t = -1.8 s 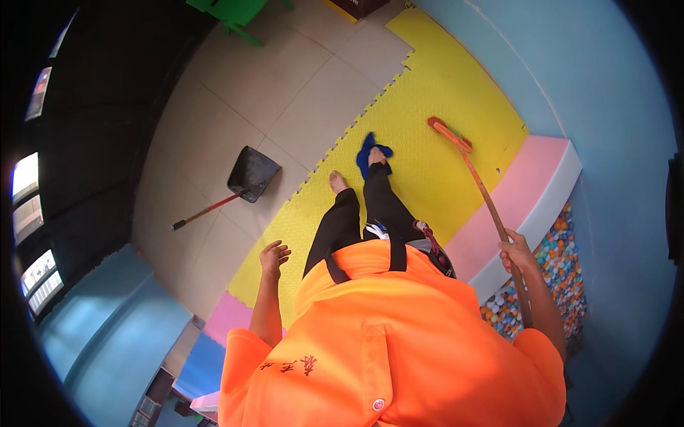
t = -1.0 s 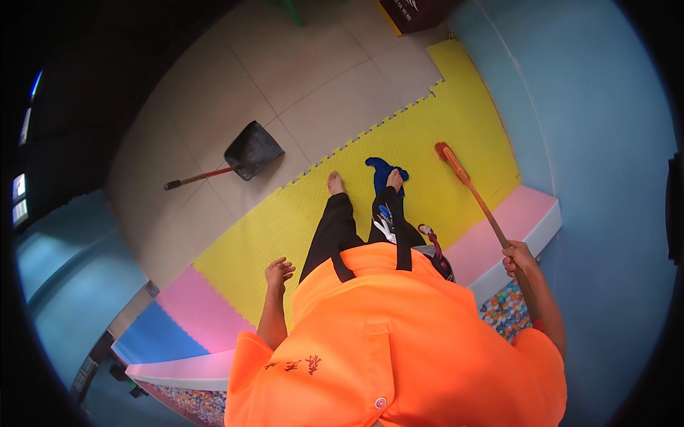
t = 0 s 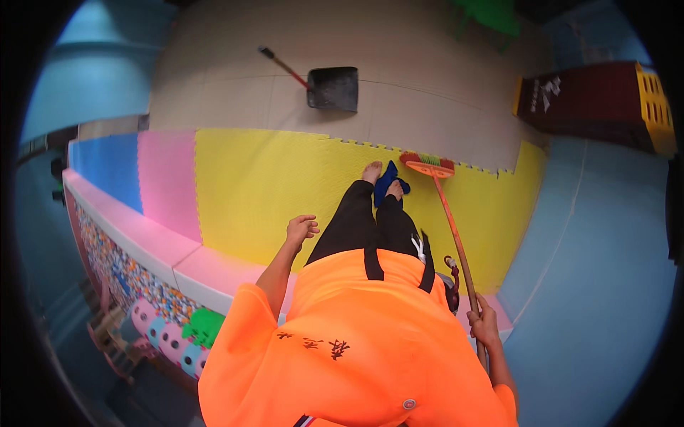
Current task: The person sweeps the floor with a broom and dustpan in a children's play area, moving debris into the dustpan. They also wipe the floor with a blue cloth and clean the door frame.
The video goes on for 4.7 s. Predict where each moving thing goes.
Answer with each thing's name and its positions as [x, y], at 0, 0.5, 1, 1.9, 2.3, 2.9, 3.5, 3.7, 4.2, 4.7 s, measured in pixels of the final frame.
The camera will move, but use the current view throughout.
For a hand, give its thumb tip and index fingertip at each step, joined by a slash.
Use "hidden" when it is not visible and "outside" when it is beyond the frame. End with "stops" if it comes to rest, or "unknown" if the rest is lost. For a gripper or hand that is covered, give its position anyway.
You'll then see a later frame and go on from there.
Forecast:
orange broom with red and green bristles: [449, 216] [414, 166] [248, 185] [162, 171] [161, 194] [161, 208] [152, 199] [148, 191] [136, 180] [137, 176]
left hand: [309, 222]/[313, 218] [294, 266]/[296, 260] [253, 272]/[255, 267] [236, 285]/[238, 281] [235, 310]/[237, 306] [235, 314]/[237, 310] [242, 298]/[244, 295] [222, 280]/[223, 280] [157, 233]/[159, 230] [139, 218]/[141, 216]
right hand: [472, 313]/[478, 293] [465, 236]/[466, 216] [287, 220]/[299, 202] [159, 168]/[166, 165] [160, 194]/[159, 195] [158, 205]/[155, 207] [153, 197]/[151, 200] [151, 193]/[150, 195] [140, 190]/[139, 193] [139, 186]/[138, 187]

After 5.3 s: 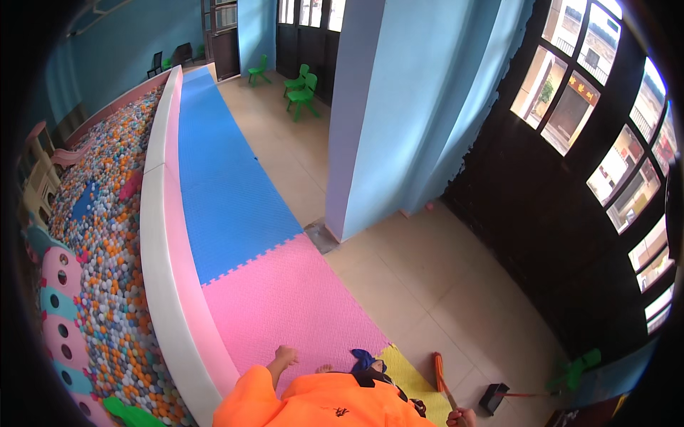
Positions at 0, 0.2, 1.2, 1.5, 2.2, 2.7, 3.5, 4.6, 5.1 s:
orange broom with red and green bristles: [447, 392] [447, 393] [449, 407] [445, 417] outside outside outside outside outside
blue cloth: [362, 360] [362, 360] [362, 360] [362, 360] [362, 360] [362, 360] [401, 394] [523, 358] [545, 356]
left hand: [295, 350]/[298, 353] [302, 344]/[306, 345] [296, 368]/[298, 367] [326, 372]/[327, 370] [419, 361]/[418, 362] [423, 392]/[422, 392] [416, 394]/[419, 400] [535, 357]/[534, 366] [556, 363]/[551, 363]
right hand: [459, 406]/[458, 412] [456, 413]/[459, 417] outside/[452, 426] outside outside outside outside outside outside

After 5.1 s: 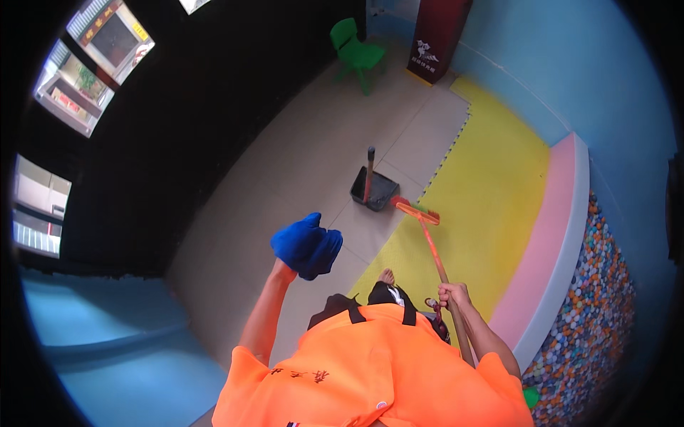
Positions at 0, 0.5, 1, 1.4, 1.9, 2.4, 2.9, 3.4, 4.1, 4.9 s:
orange broom with red and green bristles: [436, 255] [431, 171] [422, 136] [416, 137] [399, 121] stops
blue cloth: [307, 247] [311, 159] [312, 118] [344, 85] [333, 78] [318, 53] [342, 126] [346, 116] [367, 168] [382, 180]
left hand: [321, 229]/[319, 235] [320, 154]/[320, 149] [318, 108]/[318, 112] [324, 71]/[322, 72] [329, 65]/[327, 64] [306, 8]/[304, 3] [313, 146]/[303, 137] [345, 130]/[343, 129] [364, 184]/[360, 184] [385, 190]/[389, 187]
right hand: [440, 284]/[442, 288] [434, 192]/[436, 195] [426, 143]/[427, 145] [426, 140]/[428, 141] [364, 84]/[353, 81] [368, 114]/[355, 115] [358, 101]/[363, 103] [357, 103]/[349, 104] [381, 154]/[379, 154] [388, 174]/[385, 177]

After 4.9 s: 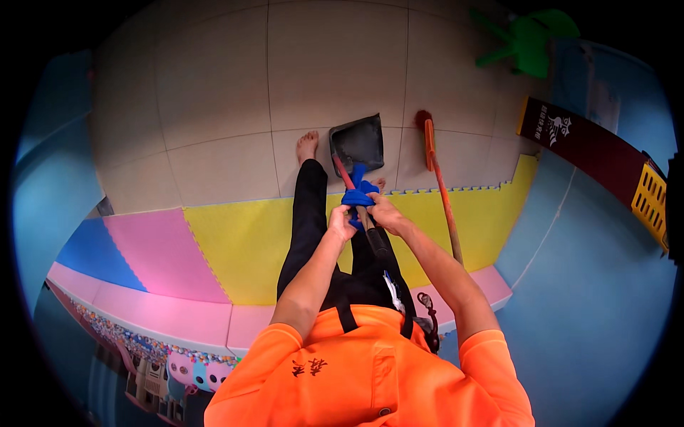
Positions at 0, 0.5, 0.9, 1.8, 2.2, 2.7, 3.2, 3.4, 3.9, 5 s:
orange broom with red and green bristles: [441, 184] [441, 184] [441, 184] [441, 184] [441, 184] [441, 184] [441, 184] [441, 184] [441, 184] [447, 205]
blue cloth: [358, 195] [359, 198] [357, 202] [359, 217] [348, 207] [353, 203] [349, 203] [349, 199] [348, 178] [343, 180]
left hand: [349, 202]/[357, 202] [345, 204]/[357, 203] [350, 209]/[362, 210] [356, 222]/[362, 219] [322, 198]/[314, 190] [346, 191]/[343, 182] [344, 197]/[327, 180] [342, 195]/[331, 180] [344, 194]/[350, 190] [343, 189]/[343, 189]
right hand: [367, 208]/[364, 196] [365, 206]/[363, 200] [368, 206]/[360, 202] [381, 225]/[379, 225] [382, 215]/[380, 207] [378, 204]/[372, 195] [370, 205]/[367, 199] [372, 204]/[365, 197] [347, 195]/[344, 178] [443, 246]/[447, 231]

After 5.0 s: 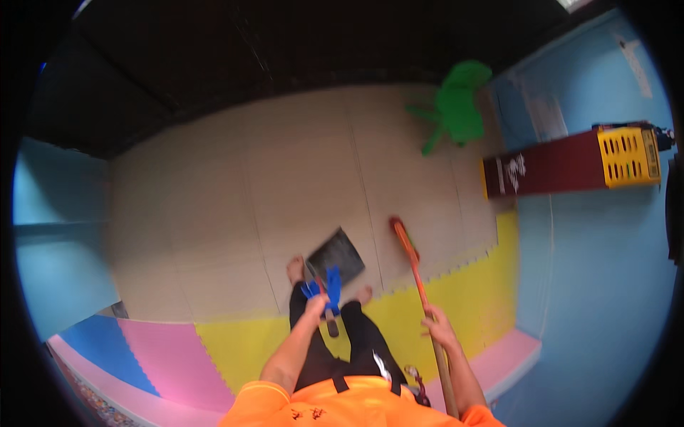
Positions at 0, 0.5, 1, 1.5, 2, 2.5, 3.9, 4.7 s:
orange broom with red and green bristles: [420, 286] [420, 280] [422, 285] [422, 287] [455, 388] hidden [430, 319] [318, 212]
black dustpan with long red handle: [335, 259] [331, 273] [337, 278] [355, 323] [372, 397] [352, 354] [342, 278] [209, 251]
blue cloth: [326, 289] [323, 298] [342, 294] [334, 295] [432, 359] [444, 352] [325, 300] [206, 309]
left hand: [328, 297]/[328, 297] [329, 297]/[327, 299] [341, 296]/[335, 292] [354, 318]/[346, 307] [425, 359]/[430, 339] [428, 343]/[429, 315] [332, 293]/[329, 294] [200, 301]/[202, 300]
right hand: [424, 320]/[424, 306] [429, 305]/[424, 299] [431, 308]/[428, 303] [424, 302]/[425, 298] [437, 365]/[433, 337] [497, 386]/[491, 370] [445, 383]/[443, 382] [310, 232]/[310, 232]

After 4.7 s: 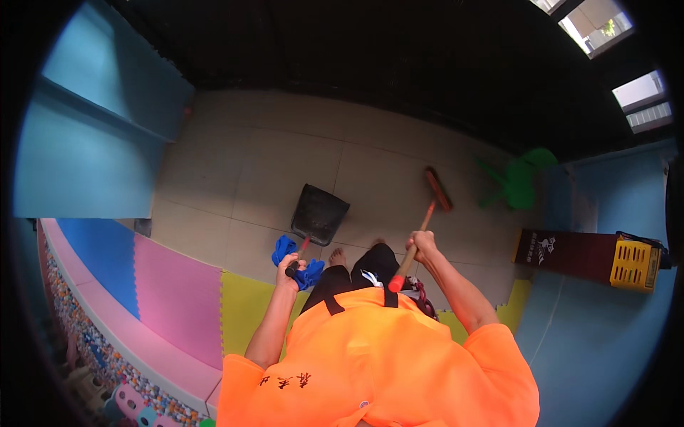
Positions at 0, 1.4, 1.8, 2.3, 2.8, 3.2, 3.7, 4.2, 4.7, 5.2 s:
orange broom with red and green bristles: [425, 222] [426, 138] [376, 105] [326, 46] [218, 101] [136, 284] [106, 344] [68, 340] [45, 303] hidden
black dustpan with long red handle: [318, 216] [287, 193] [267, 173] [261, 231] [297, 280] [311, 333] [217, 371] [148, 379] [105, 345] [74, 313]
blue cloth: [297, 264] [275, 237] [267, 238] [289, 290] [361, 332] [354, 357] [276, 391] [176, 399] [121, 370] [84, 338]
left hand: [295, 255]/[295, 254] [262, 231]/[263, 231] [252, 235]/[255, 236] [271, 291]/[273, 291] [346, 350]/[347, 347] [344, 373]/[344, 371] [269, 401]/[277, 398] [175, 406]/[181, 407] [119, 373]/[121, 372] [82, 339]/[83, 339]
right hand: [413, 233]/[415, 234] [470, 184]/[467, 173] [445, 143]/[427, 126] [471, 69]/[433, 55] [351, 43]/[309, 51] [269, 91]/[225, 111] [95, 272]/[102, 255] [60, 308]/[64, 296] [46, 297]/[48, 281] unknown

